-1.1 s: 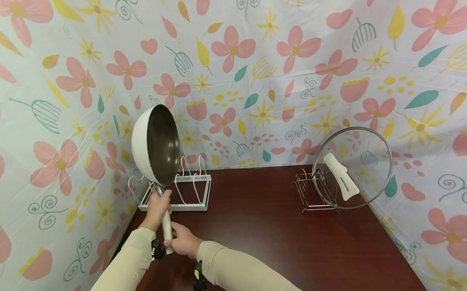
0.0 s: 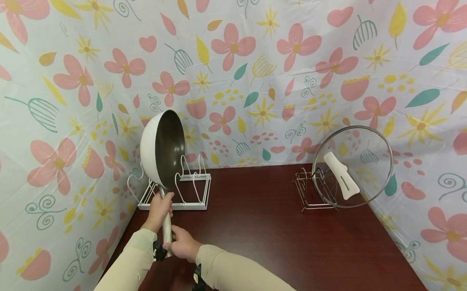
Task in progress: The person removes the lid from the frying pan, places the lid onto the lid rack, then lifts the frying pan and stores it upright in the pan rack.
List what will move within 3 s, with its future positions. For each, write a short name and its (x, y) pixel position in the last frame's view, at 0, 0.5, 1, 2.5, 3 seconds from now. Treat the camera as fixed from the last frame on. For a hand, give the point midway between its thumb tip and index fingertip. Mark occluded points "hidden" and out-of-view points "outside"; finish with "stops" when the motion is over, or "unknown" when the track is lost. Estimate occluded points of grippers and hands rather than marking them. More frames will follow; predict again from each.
white frying pan with dark interior: (163, 156) (167, 162) (170, 168) (168, 175) (169, 175)
left hand: (179, 195) (182, 201) (183, 206) (181, 213) (182, 214)
right hand: (171, 238) (172, 244) (172, 246) (172, 254) (175, 254)

